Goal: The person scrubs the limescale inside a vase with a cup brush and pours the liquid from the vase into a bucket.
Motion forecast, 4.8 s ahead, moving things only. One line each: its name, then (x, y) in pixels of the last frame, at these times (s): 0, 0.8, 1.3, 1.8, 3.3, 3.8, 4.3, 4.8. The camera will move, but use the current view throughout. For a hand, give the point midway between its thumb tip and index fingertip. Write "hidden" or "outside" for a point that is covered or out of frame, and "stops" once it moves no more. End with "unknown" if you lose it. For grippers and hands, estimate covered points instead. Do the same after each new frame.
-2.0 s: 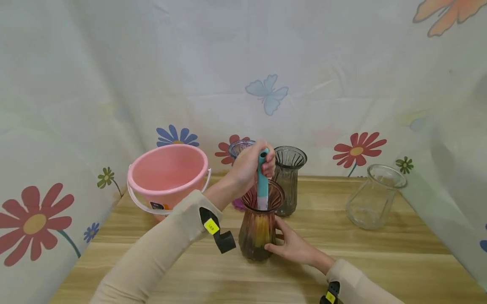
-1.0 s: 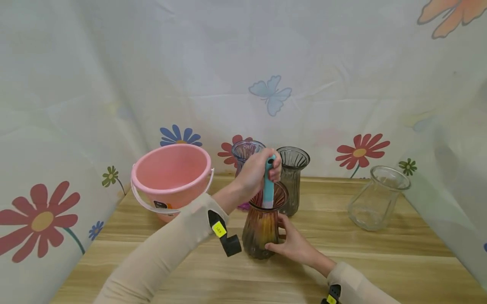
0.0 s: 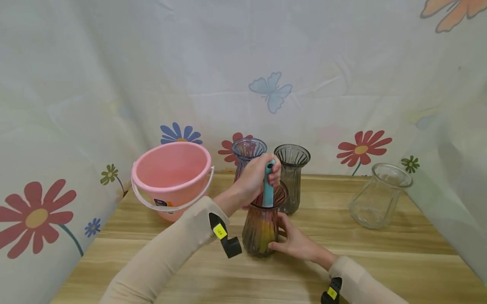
cup brush with teal handle and yellow sponge: (268, 207) (265, 180) (268, 201) (269, 210) (271, 209) (271, 207) (270, 200) (269, 176)
left hand: (278, 163) (272, 129) (277, 156) (279, 167) (281, 165) (282, 164) (282, 155) (276, 123)

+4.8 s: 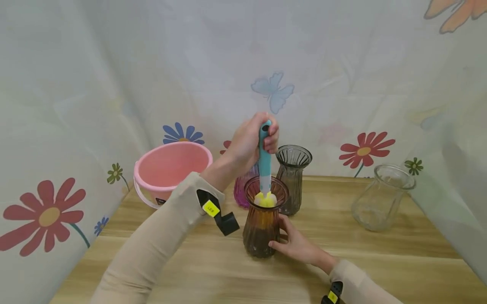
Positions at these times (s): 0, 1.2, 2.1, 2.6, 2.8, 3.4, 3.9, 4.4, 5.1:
cup brush with teal handle and yellow sponge: (266, 180) (268, 209) (268, 185) (271, 208) (270, 208) (269, 203) (266, 180) (269, 202) (267, 207)
left hand: (273, 127) (278, 164) (278, 136) (283, 164) (281, 165) (281, 157) (273, 128) (279, 157) (276, 165)

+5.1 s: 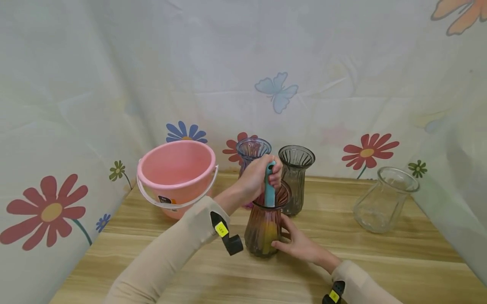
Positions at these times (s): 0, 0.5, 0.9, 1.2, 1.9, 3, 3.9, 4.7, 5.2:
cup brush with teal handle and yellow sponge: (269, 208) (266, 189) (266, 181) (268, 200) (269, 210) (270, 197) (270, 208) (269, 181) (269, 203)
left hand: (279, 166) (275, 140) (276, 131) (279, 154) (279, 167) (282, 147) (280, 163) (279, 129) (278, 158)

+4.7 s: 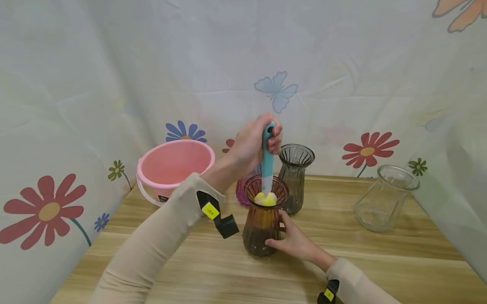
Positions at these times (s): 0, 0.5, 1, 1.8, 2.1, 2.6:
cup brush with teal handle and yellow sponge: (267, 180) (268, 203) (268, 207) (271, 203) (271, 180) (269, 170)
left hand: (277, 128) (277, 157) (279, 162) (287, 153) (289, 127) (287, 109)

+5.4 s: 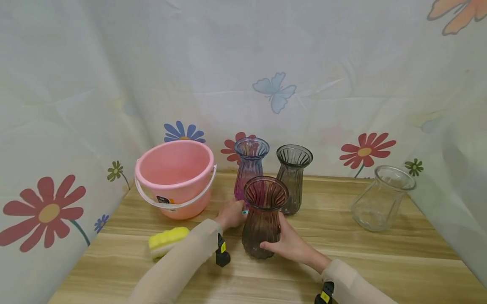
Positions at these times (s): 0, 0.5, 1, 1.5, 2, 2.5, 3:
reddish-brown ribbed glass vase: (263, 220) (262, 221) (263, 220) (262, 220) (260, 206) (240, 163) (220, 128)
left hand: (251, 211) (249, 214) (248, 208) (205, 188) (155, 165) (145, 166) (145, 167)
right hand: (267, 221) (267, 221) (267, 221) (265, 220) (264, 209) (253, 171) (234, 136)

